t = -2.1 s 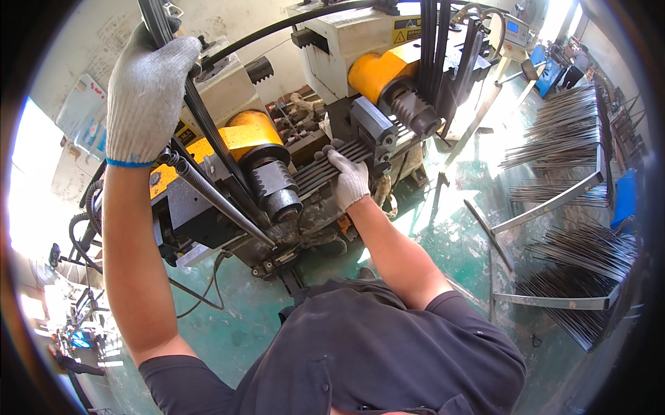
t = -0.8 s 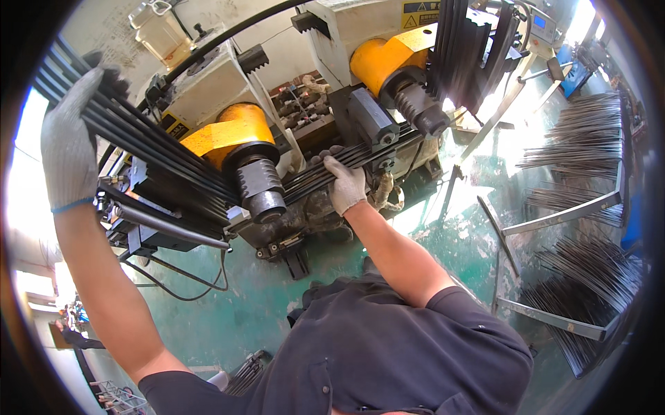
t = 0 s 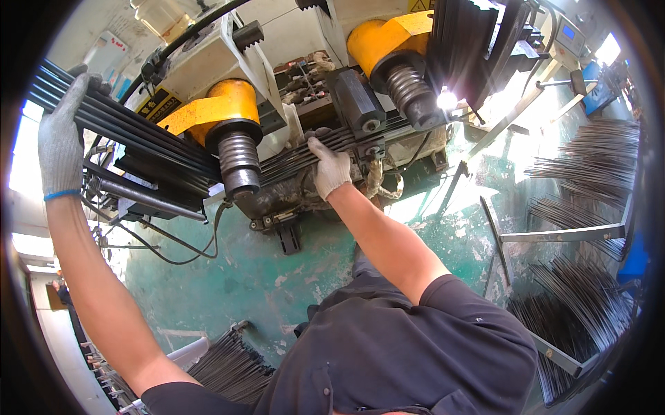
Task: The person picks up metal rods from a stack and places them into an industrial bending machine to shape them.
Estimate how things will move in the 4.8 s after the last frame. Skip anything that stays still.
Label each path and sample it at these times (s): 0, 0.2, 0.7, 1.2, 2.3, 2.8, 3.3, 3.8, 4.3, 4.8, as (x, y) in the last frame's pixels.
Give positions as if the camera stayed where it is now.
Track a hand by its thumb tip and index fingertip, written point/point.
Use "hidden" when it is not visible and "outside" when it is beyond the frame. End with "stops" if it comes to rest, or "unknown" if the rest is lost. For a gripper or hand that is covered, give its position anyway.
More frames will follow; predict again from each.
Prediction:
bundle of dark metal rods: (314, 154) (333, 176) (540, 260) (616, 255) hidden hidden hidden hidden hidden hidden
bundle of dark metal rods: hidden hidden hidden hidden hidden hidden hidden hidden (229, 400) (219, 410)
left hand: (84, 81)/(92, 74) (57, 170)/(60, 145) (233, 287)/(245, 276) (481, 280)/(484, 276) (370, 392)/(367, 388) outside outside outside outside outside
right hand: (313, 142)/(317, 135) (318, 161)/(321, 156) (524, 240)/(516, 241) (617, 249)/(615, 252) (462, 271)/(462, 261) (315, 336)/(308, 325) (265, 382)/(248, 371) (267, 384)/(265, 378) (253, 393)/(256, 386) (246, 402)/(253, 389)

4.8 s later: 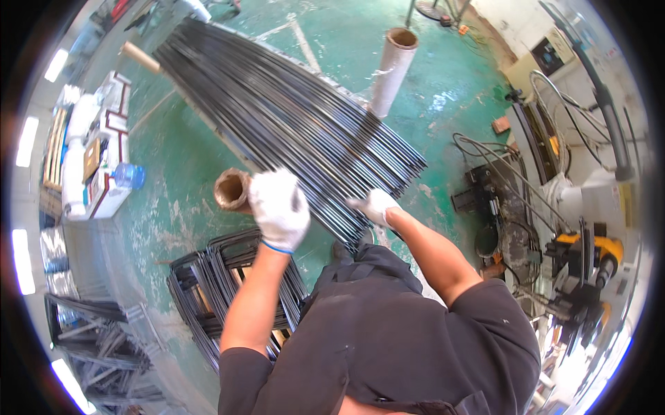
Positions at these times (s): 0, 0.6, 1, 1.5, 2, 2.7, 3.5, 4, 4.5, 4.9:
bundle of dark metal rods: (291, 140) (351, 237) (442, 283) (538, 280) (578, 269) (584, 272) (580, 260) (582, 278) (582, 284) (582, 256)
left hand: (296, 192)/(295, 177) (334, 194)/(336, 200) (394, 198)/(398, 205) (562, 227)/(564, 227) (574, 139)/(573, 148) (573, 151)/(575, 159) (567, 145)/(570, 152) (571, 153)/(572, 157) (571, 150)/(572, 156) (581, 190)/(580, 192)
right hand: (349, 202)/(370, 209) (451, 346)/(456, 352) (497, 349)/(496, 352) (528, 318)/(531, 314) (573, 310)/(573, 307) (587, 300)/(584, 299) (584, 297)/(583, 295) (587, 292)/(580, 292) (584, 299)/(580, 297) (583, 300)/(581, 295)

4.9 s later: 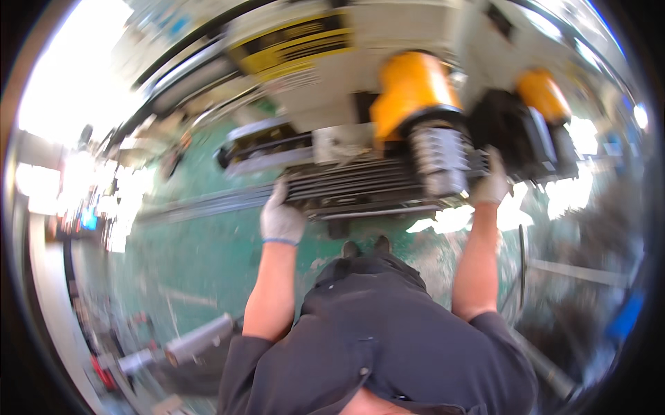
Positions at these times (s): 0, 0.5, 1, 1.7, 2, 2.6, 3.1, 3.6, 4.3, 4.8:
bundle of dark metal rods: (400, 174) (348, 178) (314, 180) (437, 183) (437, 183) (437, 183) (437, 183) (450, 140) (468, 150) (472, 150)
left hand: (282, 182)/(289, 174) (178, 218)/(187, 207) (138, 229)/(145, 221) (158, 240)/(168, 234) (222, 238)/(234, 232) (312, 212)/(320, 214) (326, 220)/(329, 225) (285, 205)/(296, 203) (157, 125)/(179, 105) outside
right hand: (493, 151)/(484, 146) (518, 170)/(504, 171) (466, 288)/(459, 281) (450, 243)/(442, 248) (459, 238)/(455, 244) (459, 232)/(458, 241) (451, 272)/(446, 276) (502, 162)/(492, 155) (497, 130)/(486, 123) (496, 132)/(486, 123)

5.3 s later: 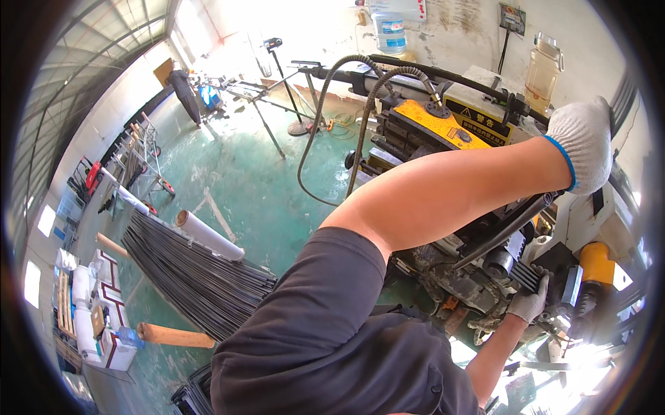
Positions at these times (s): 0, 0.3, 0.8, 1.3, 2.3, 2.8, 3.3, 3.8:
bundle of dark metal rods: (526, 276) (524, 275) (512, 266) (516, 272) (506, 276) (505, 274) (498, 340) hidden
left hand: (581, 161)/(584, 152) (587, 149)/(584, 142) (588, 136)/(590, 124) (609, 95)/(594, 91) (540, 87)/(533, 80) (530, 78)/(520, 79) (560, 242)/(564, 211) (460, 399)/(466, 399)
right hand: (546, 278)/(546, 270) (544, 277)/(545, 269) (539, 275)/(542, 270) (538, 276)/(543, 272) (527, 279)/(526, 273) (528, 278)/(525, 273) (509, 356)/(511, 352) unknown

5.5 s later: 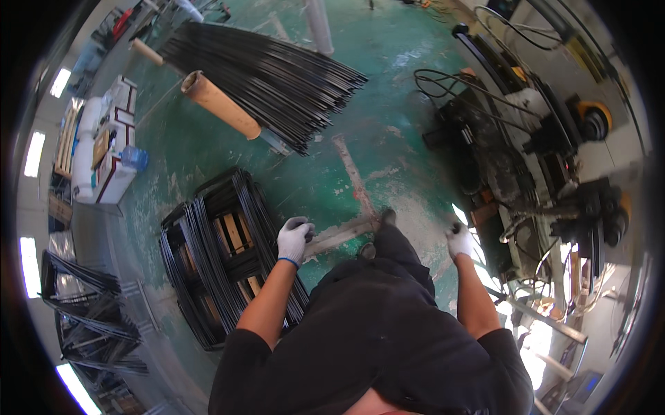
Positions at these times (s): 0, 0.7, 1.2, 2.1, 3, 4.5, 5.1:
bundle of dark metal rods: hidden hidden hidden (243, 83) (249, 62) (499, 133) (562, 133)
left hand: (309, 226)/(309, 221) (253, 182)/(252, 180) (256, 170)/(257, 168) (267, 155)/(267, 154) (276, 122)/(279, 122) (462, 38)/(469, 41) (496, 23)/(502, 30)
right hand: (448, 232)/(455, 225) (284, 136)/(301, 111) (288, 137)/(293, 134) (282, 114)/(288, 116) (301, 100)/(313, 113) (524, 214)/(526, 213) (583, 185)/(580, 183)

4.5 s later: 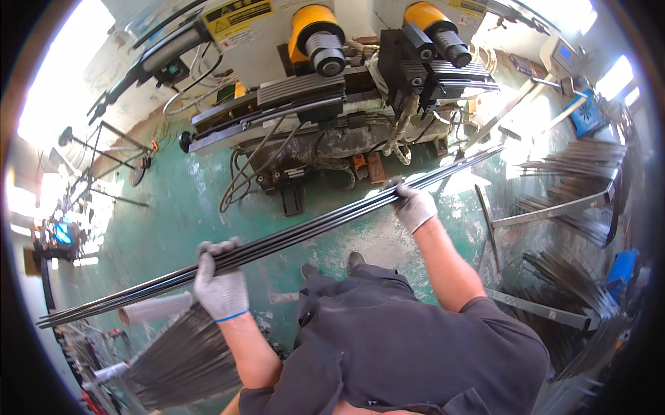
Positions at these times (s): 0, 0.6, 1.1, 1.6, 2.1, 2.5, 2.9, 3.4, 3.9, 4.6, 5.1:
bundle of dark metal rods: (312, 227) (331, 118) (349, 98) (363, 95) (333, 112) (334, 124) (325, 117) (180, 113) (179, 104) (369, 96) (369, 96)
left hand: (201, 257)/(204, 246) (178, 143)/(188, 139) (176, 132)/(185, 125) (201, 122)/(209, 118) (181, 133)/(188, 127) (197, 127)/(204, 122) (146, 163)/(152, 158) (117, 188)/(117, 186) (112, 192)/(117, 188) (213, 183)/(221, 178) (255, 149)/(263, 147)
right hand: (401, 185)/(400, 180) (389, 87)/(385, 90) (393, 67)/(391, 69) (370, 73)/(370, 74) (380, 70)/(382, 80) (387, 75)/(385, 76) (398, 96)/(410, 94) (405, 194)/(398, 201) (381, 181)/(378, 186) (399, 181)/(400, 189) (387, 143)/(386, 149)

